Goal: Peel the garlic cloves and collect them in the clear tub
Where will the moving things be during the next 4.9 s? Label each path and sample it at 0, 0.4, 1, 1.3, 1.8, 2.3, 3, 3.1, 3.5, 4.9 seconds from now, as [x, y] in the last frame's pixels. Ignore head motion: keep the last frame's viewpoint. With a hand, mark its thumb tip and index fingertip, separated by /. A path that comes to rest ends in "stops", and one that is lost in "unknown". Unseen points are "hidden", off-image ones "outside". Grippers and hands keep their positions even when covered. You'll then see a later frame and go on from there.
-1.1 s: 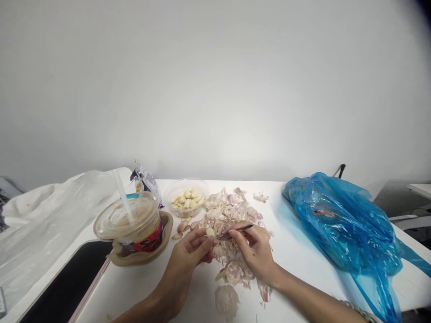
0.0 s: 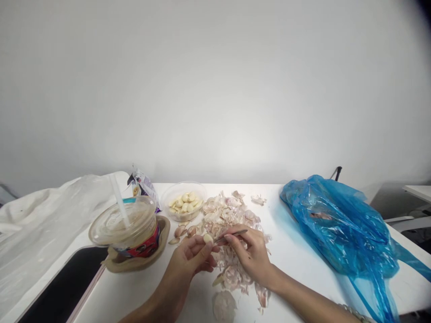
metal tweezers: [231, 235] [231, 236] [230, 238] [230, 239] [229, 241] [229, 241] [229, 242] stops
left hand: [213, 242]/[214, 247] [216, 247]/[213, 255] [216, 247]/[214, 256] stops
right hand: [229, 236]/[224, 239] [228, 238]/[222, 241] [227, 241]/[220, 244] [227, 241]/[220, 244] [225, 243]/[220, 247] [224, 246]/[220, 249] [224, 247]/[220, 249] stops

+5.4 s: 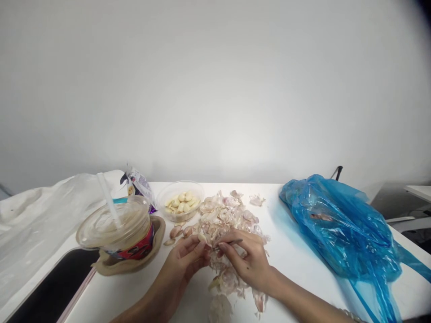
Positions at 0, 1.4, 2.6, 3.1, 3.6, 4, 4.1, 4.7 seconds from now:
pale garlic clove: [201, 239] [206, 244] [213, 252] stops
left hand: [207, 242]/[209, 247] [211, 249]/[210, 251] [216, 254]/[216, 264] [212, 245]/[213, 249] [207, 242]/[212, 251] [215, 251]/[216, 251] [215, 251]/[216, 253] [214, 251]/[214, 258]
right hand: [224, 246]/[218, 249] [227, 241]/[224, 246] [217, 256]/[213, 255] [221, 252]/[216, 252] [220, 253]/[213, 252] stops

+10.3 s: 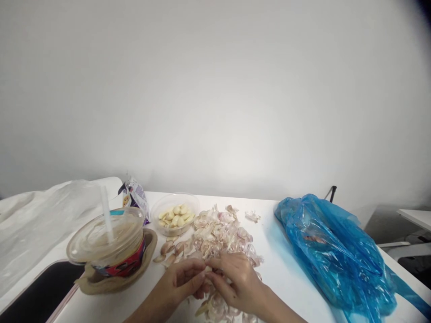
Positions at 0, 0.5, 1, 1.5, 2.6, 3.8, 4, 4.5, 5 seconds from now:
pale garlic clove: [208, 270] [208, 270] [208, 270] [208, 270] [209, 271] [203, 263] [203, 263] [204, 265] [203, 276]
metal tweezers: [218, 272] [218, 272] [218, 273] [218, 273] [218, 274] [225, 264] [223, 265] [222, 271] [222, 277]
left hand: [207, 276]/[209, 278] [208, 277]/[211, 281] [208, 276]/[211, 281] [210, 274]/[210, 283] [213, 274]/[215, 277] [205, 264]/[206, 277] [205, 265]/[206, 275] [205, 267]/[210, 267] [200, 279]/[208, 269]
right hand: [211, 276]/[206, 270] [212, 277]/[206, 270] [212, 277]/[207, 270] [212, 277]/[206, 270] [214, 277]/[206, 268] [221, 268]/[216, 257] [219, 269]/[214, 260] [217, 273]/[210, 263] [217, 275]/[208, 267]

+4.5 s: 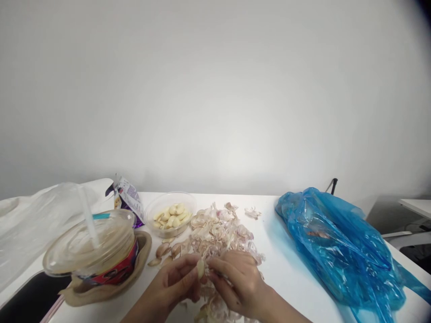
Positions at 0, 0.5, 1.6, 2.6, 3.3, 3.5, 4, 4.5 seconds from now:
pale garlic clove: [200, 268] [198, 282] [197, 276] [193, 262] [196, 266] stops
metal tweezers: [220, 275] [220, 281] [220, 275] [230, 263] [227, 260] [228, 258] [223, 278] [221, 280]
left hand: [201, 272]/[207, 270] [195, 285]/[205, 273] [197, 282]/[202, 270] [199, 267]/[193, 262] [200, 270]/[201, 263] [200, 269]/[200, 262] [201, 276]/[205, 262] [201, 275]/[201, 255]
right hand: [214, 277]/[206, 267] [214, 279]/[205, 271] [215, 277]/[206, 269] [223, 268]/[215, 258] [225, 263]/[216, 261] [227, 259]/[219, 258] [217, 285]/[207, 271] [214, 284]/[200, 274]

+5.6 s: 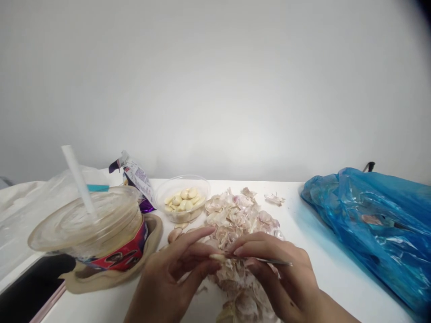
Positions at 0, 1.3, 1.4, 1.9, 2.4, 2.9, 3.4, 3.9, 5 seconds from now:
pale garlic clove: [217, 257] [214, 250] [214, 250] [214, 247] [214, 247] [209, 237] [210, 239] [206, 239] hidden
metal tweezers: [260, 260] [257, 249] [256, 248] [257, 250] [255, 238] [249, 243] [248, 246] [245, 254] [253, 239]
left hand: [219, 262]/[214, 230] [215, 255]/[204, 217] [214, 254]/[207, 222] [215, 250]/[208, 225] [215, 251]/[205, 224] [211, 241]/[204, 219] [211, 240]/[207, 225] [211, 240]/[211, 234] [208, 237]/[210, 229]
right hand: [248, 267]/[234, 257] [248, 258]/[236, 248] [250, 256]/[236, 247] [248, 259]/[233, 250] [254, 239]/[237, 239] [248, 245]/[230, 248] [247, 248]/[231, 249] [242, 254]/[228, 256] [249, 245]/[237, 240]

